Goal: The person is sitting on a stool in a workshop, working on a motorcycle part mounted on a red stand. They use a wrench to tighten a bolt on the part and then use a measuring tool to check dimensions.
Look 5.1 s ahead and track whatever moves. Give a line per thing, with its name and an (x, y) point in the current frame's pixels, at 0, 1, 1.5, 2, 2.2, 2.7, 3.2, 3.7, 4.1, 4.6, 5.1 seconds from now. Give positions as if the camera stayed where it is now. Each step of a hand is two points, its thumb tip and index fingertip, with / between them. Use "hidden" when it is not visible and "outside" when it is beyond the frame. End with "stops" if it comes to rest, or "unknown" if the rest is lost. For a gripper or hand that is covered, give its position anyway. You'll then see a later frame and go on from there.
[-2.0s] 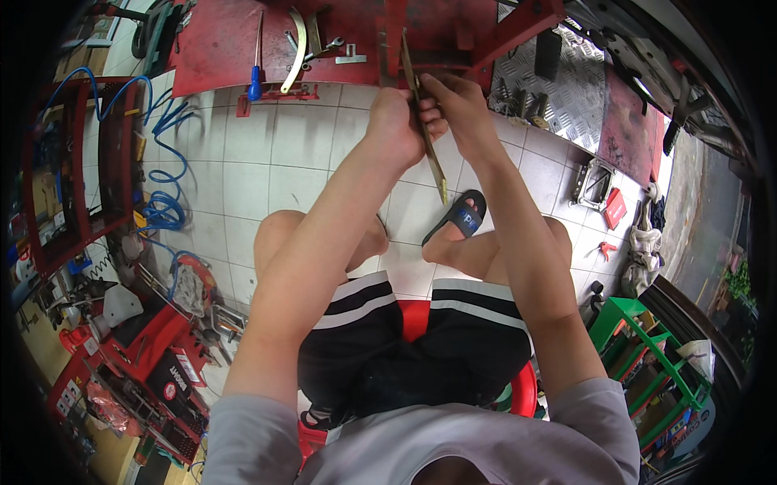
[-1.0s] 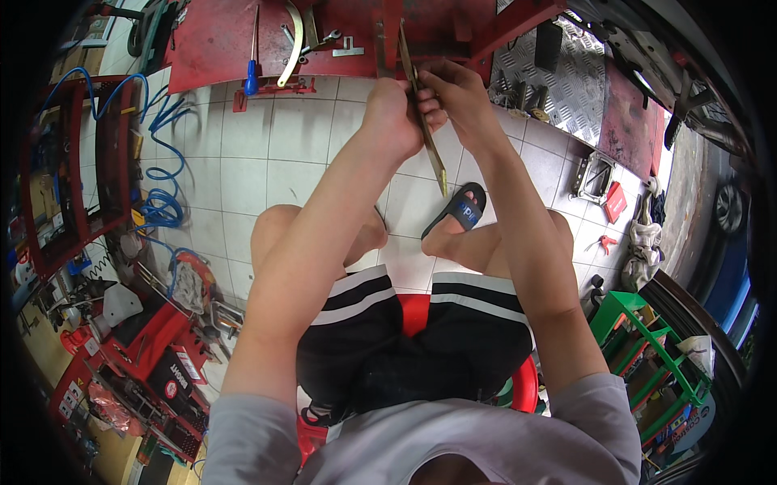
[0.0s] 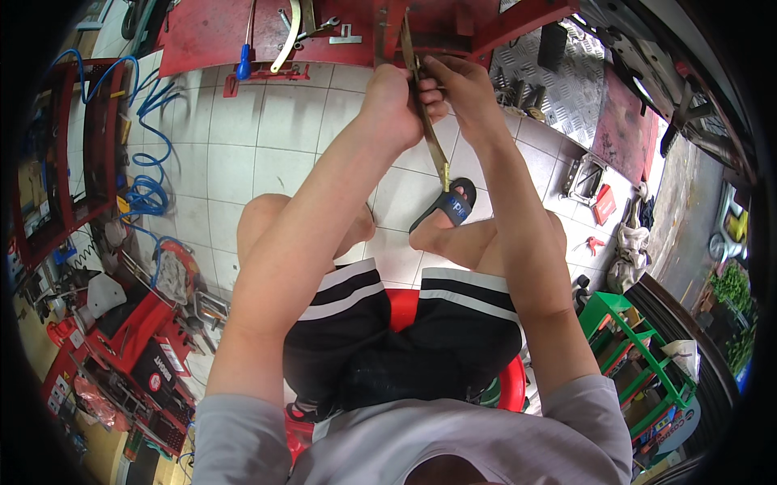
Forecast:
small metal nut: hidden hidden hidden hidden hidden hidden (422, 70) (467, 71) (505, 101) hidden hidden
right hand: (429, 62)/(422, 66) (426, 65)/(422, 66) (427, 65)/(420, 67) (427, 68)/(421, 67) (428, 65)/(422, 64) (428, 67)/(425, 64) (431, 68)/(424, 61) (474, 76)/(472, 72) (511, 88)/(513, 91) (509, 83)/(509, 88) (506, 85)/(507, 88)

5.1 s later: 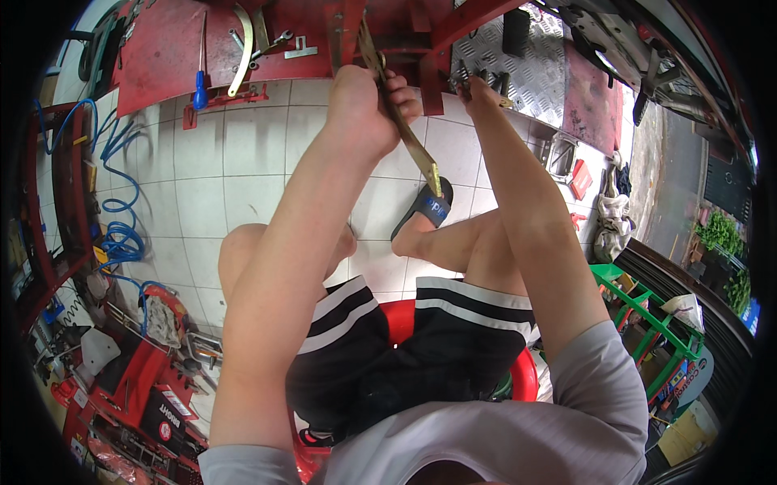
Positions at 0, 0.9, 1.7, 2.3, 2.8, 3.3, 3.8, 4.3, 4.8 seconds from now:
long curved brass bar: (393, 109) (389, 118) (368, 108) (381, 114) (391, 121) stops
left hand: (382, 79)/(390, 76) (373, 78)/(384, 78) (335, 48)/(340, 35) (335, 57)/(346, 44) (330, 46)/(341, 49) (327, 43)/(341, 49) (329, 48)/(339, 45) (332, 42)/(332, 36) (337, 42)/(332, 37)
right hand: (467, 76)/(468, 80) (398, 90)/(392, 104) (367, 111)/(360, 108) (361, 92)/(371, 41) (364, 85)/(363, 47) stops

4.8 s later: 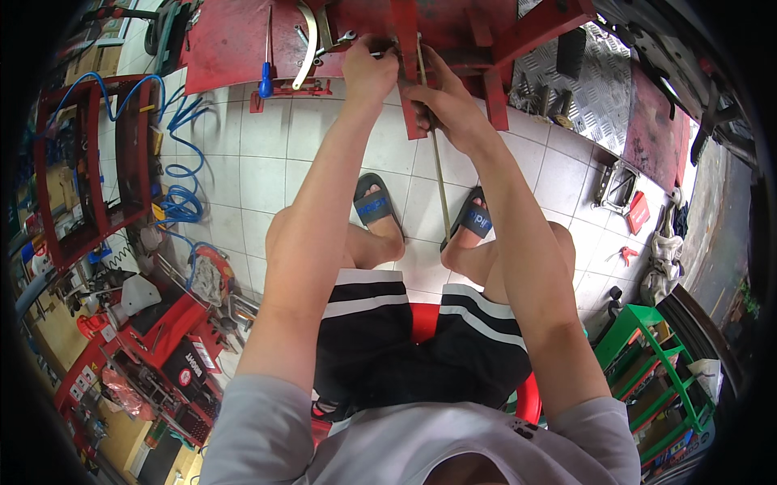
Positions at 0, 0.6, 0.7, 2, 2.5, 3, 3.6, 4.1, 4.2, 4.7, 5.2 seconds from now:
long curved brass bar: (433, 132) (433, 132) (432, 131) (432, 132) (432, 133) (437, 131) (434, 121) (426, 101) stops
left hand: (393, 49)/(390, 42) (389, 47)/(391, 46) (390, 48)/(391, 46) (392, 51)/(397, 53) (368, 38)/(381, 48) (374, 34)/(383, 49) (399, 77)/(396, 77) (413, 87)/(412, 83) (425, 90)/(422, 82) (434, 81)/(413, 85) (456, 73)/(436, 75)
right hand: (408, 95)/(414, 56) (406, 96)/(411, 55) (406, 95)/(410, 55) (407, 95)/(413, 54) (406, 94)/(415, 51) (411, 96)/(420, 52) (403, 90)/(423, 45) (422, 79)/(422, 74) (428, 77)/(418, 82) (506, 80)/(491, 81) (540, 88)/(525, 86)

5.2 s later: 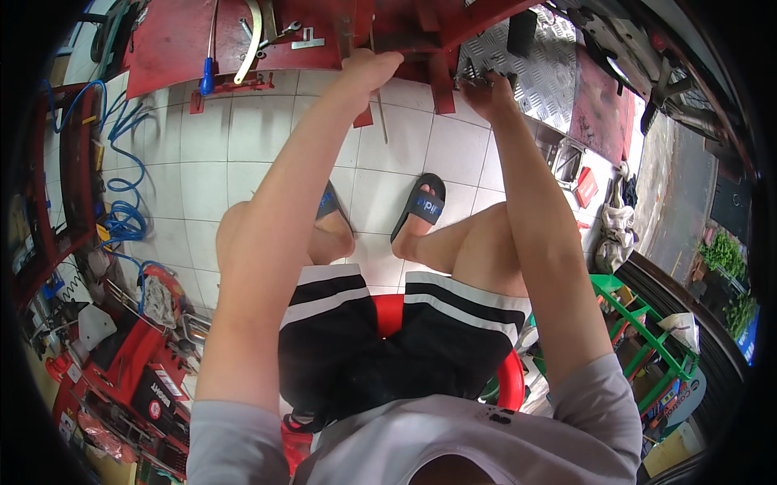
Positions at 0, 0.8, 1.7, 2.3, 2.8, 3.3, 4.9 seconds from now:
long curved brass bar: (376, 82) (372, 85) (377, 100) (385, 104) (372, 100) stops
short curved slotted brass bracket: hidden hidden hidden (400, 33) (467, 106) (483, 82) (482, 81)
left hand: (404, 57)/(382, 61) (387, 73)/(379, 70) (390, 80)/(332, 47) (391, 78)/(340, 47) (391, 76)/(327, 54) (396, 76)/(331, 54) (401, 75)/(337, 54)
right hand: (485, 72)/(469, 71) (383, 45)/(367, 31) (373, 45)/(367, 27) (383, 35)/(390, 23) (445, 81)/(439, 84) (501, 67)/(493, 63) (499, 67)/(499, 64)

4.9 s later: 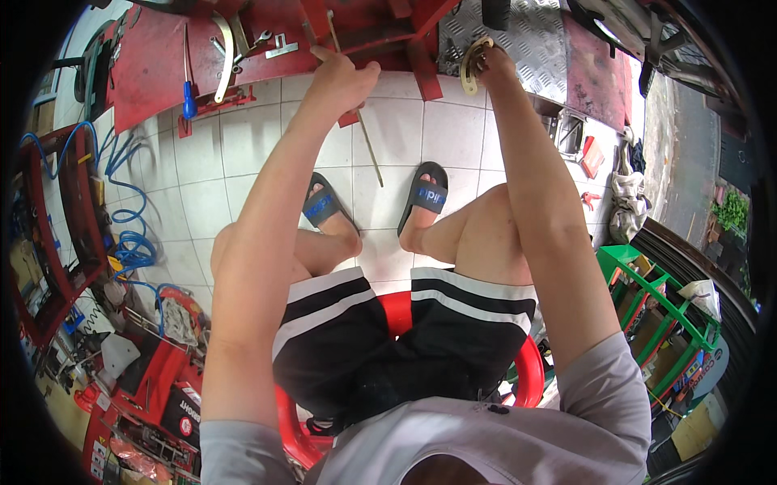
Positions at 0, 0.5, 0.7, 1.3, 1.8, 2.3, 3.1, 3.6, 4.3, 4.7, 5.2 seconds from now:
long curved brass bar: (356, 101) (355, 102) (358, 105) (362, 113) (378, 100) (417, 102) (389, 111) (360, 101) (344, 132) (361, 120) (368, 115)
short curved slotted brass bracket: (467, 61) (465, 65) (465, 63) (458, 68) (460, 72) (287, 91) (238, 59) stops
left hand: (376, 67)/(308, 57) (368, 67)/(322, 62) (365, 84)/(353, 59) (366, 65)/(353, 76) (391, 56)/(370, 68) (404, 55)/(362, 46) (354, 47)/(341, 51) (299, 34)/(298, 27) (275, 36)/(284, 39) (288, 35)/(297, 34) (297, 23)/(308, 25)
right hand: (484, 43)/(484, 41) (482, 45)/(481, 45) (485, 46)/(483, 47) (472, 54)/(465, 51) (481, 68)/(477, 71) (306, 84)/(305, 86) (384, 59)/(358, 70) (343, 69)/(347, 19) (323, 74)/(324, 20) (336, 71)/(334, 21) (338, 69)/(338, 20)

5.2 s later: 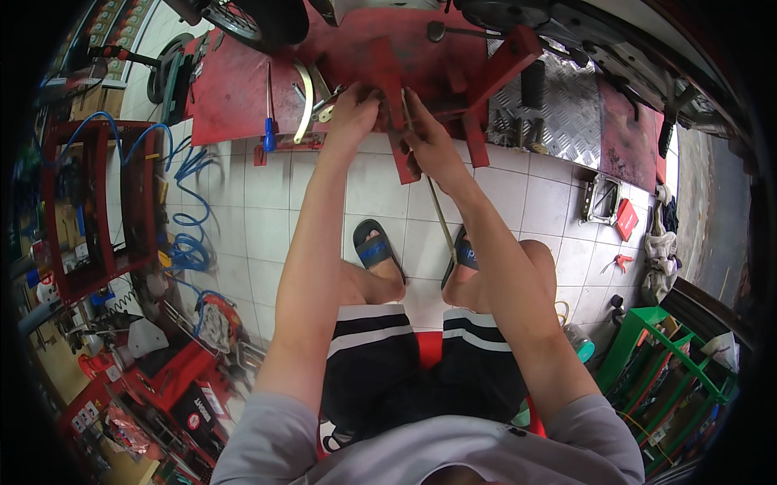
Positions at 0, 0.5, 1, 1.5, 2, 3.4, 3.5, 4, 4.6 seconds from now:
long curved brass bar: (427, 177) (432, 179) (437, 180) (437, 181) (433, 179) (435, 178) (444, 172) (488, 181) (478, 187)
steel bolt: hidden hidden hidden hidden hidden hidden (410, 88) (411, 129) (399, 135)
left hand: (377, 91)/(385, 93) (381, 90)/(387, 103) (381, 95)/(388, 96) (379, 85)/(386, 95) (381, 90)/(386, 92) (365, 90)/(379, 93) (363, 89)/(377, 90) (397, 117)/(403, 129) (410, 114)/(420, 136)
right hand: (407, 136)/(409, 93) (410, 136)/(410, 92) (411, 128)/(410, 90) (411, 131)/(409, 93) (412, 131)/(410, 93) (411, 130)/(408, 90) (423, 122)/(424, 88) (449, 154)/(430, 123) (434, 165)/(410, 146)

